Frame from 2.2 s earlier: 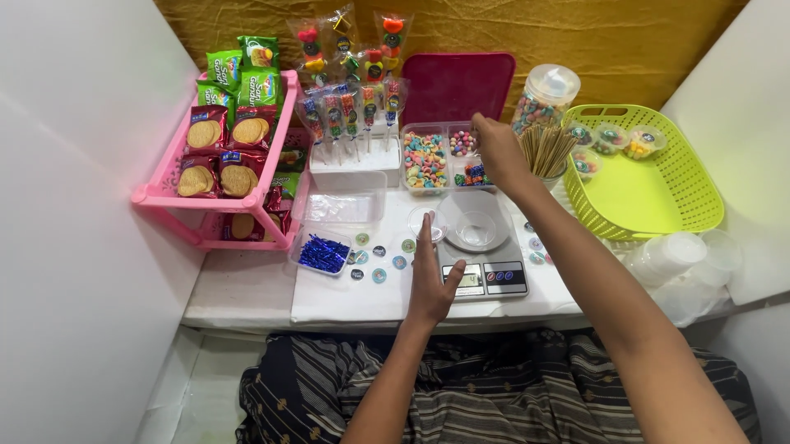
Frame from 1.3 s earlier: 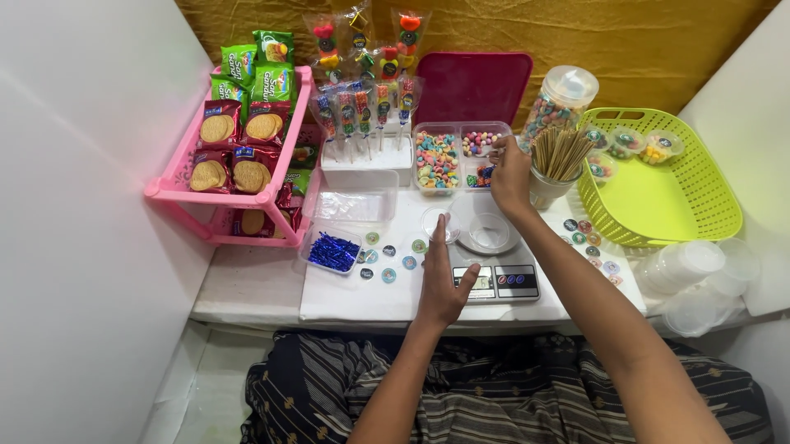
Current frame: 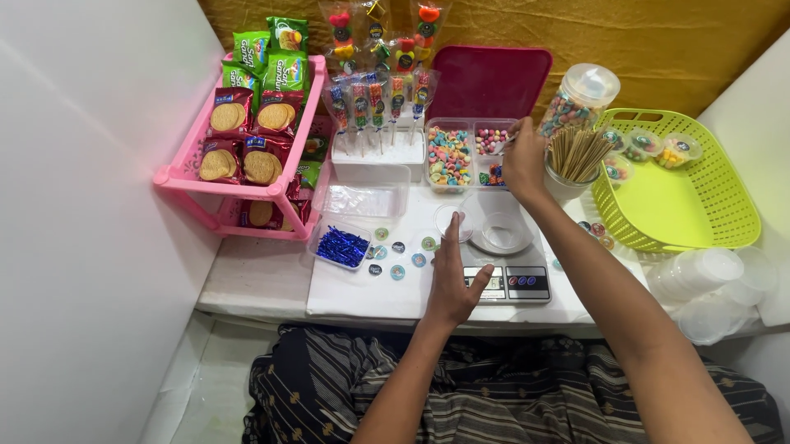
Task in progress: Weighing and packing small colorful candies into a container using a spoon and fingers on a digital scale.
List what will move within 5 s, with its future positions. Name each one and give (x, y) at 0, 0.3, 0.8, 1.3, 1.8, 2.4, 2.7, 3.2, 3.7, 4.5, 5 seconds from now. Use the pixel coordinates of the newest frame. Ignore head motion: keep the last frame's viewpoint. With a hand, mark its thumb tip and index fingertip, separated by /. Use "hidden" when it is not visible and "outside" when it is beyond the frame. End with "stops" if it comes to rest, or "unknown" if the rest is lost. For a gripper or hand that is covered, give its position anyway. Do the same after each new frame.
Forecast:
right hand: (515, 145)/(511, 133) (516, 143)/(515, 129) (513, 143)/(511, 131) (517, 149)/(509, 131) (513, 142)/(513, 125) (510, 140)/(511, 122) (515, 139)/(505, 133) (521, 139)/(508, 136) (521, 136)/(507, 135) (524, 136)/(510, 134) (528, 134)/(515, 132)

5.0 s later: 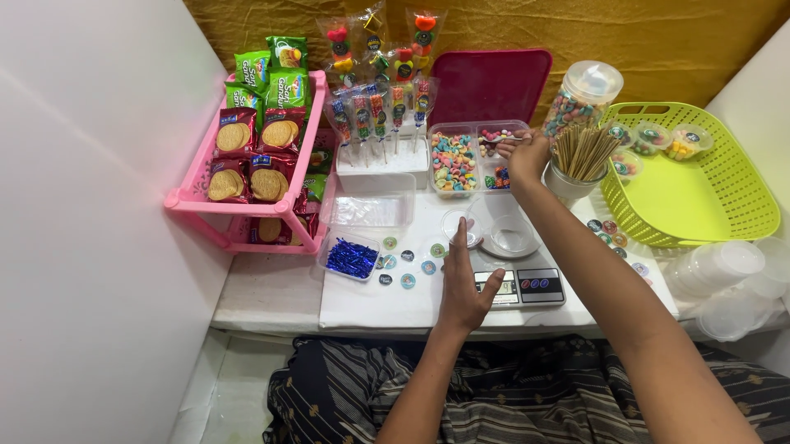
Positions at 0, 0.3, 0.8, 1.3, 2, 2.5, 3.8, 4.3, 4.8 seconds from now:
small spoon: (504, 142) (504, 142) (503, 136) (512, 138) (527, 220) (504, 140) (494, 130) (499, 132) (496, 138)
spoonful of pink and white candies: hidden hidden (487, 126) (494, 127) (504, 237) stops
right hand: (532, 132)/(518, 132) (530, 133)/(516, 133) (529, 134)/(514, 131) (552, 143)/(532, 137) (566, 230)/(545, 231) (518, 143)/(514, 136) (507, 135)/(500, 123) (517, 125)/(505, 125) (522, 139)/(508, 133)

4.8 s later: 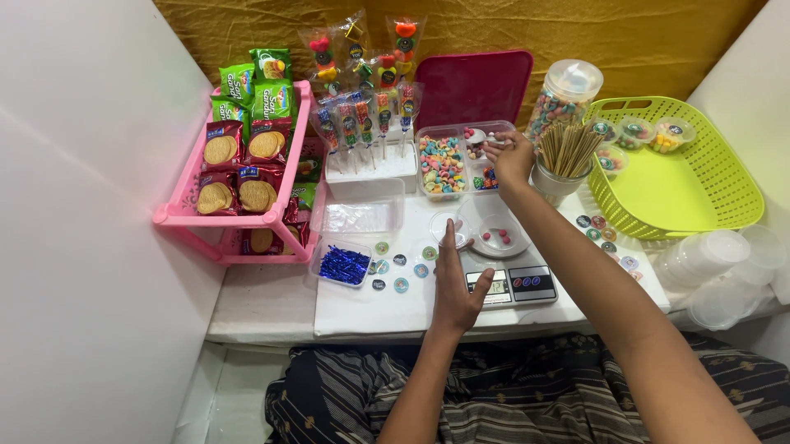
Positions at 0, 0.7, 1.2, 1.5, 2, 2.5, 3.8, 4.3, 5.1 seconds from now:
small spoon: (485, 139) (487, 153) (527, 231) (512, 205) (468, 167) (468, 169) (500, 171) (519, 204) (492, 133)
right hand: (511, 139)/(497, 134) (521, 156)/(504, 147) (578, 239)/(550, 230) (552, 216)/(528, 213) (482, 157)/(476, 165) (486, 158)/(478, 165) (533, 154)/(511, 158) (551, 204)/(541, 217) (502, 134)/(493, 127)

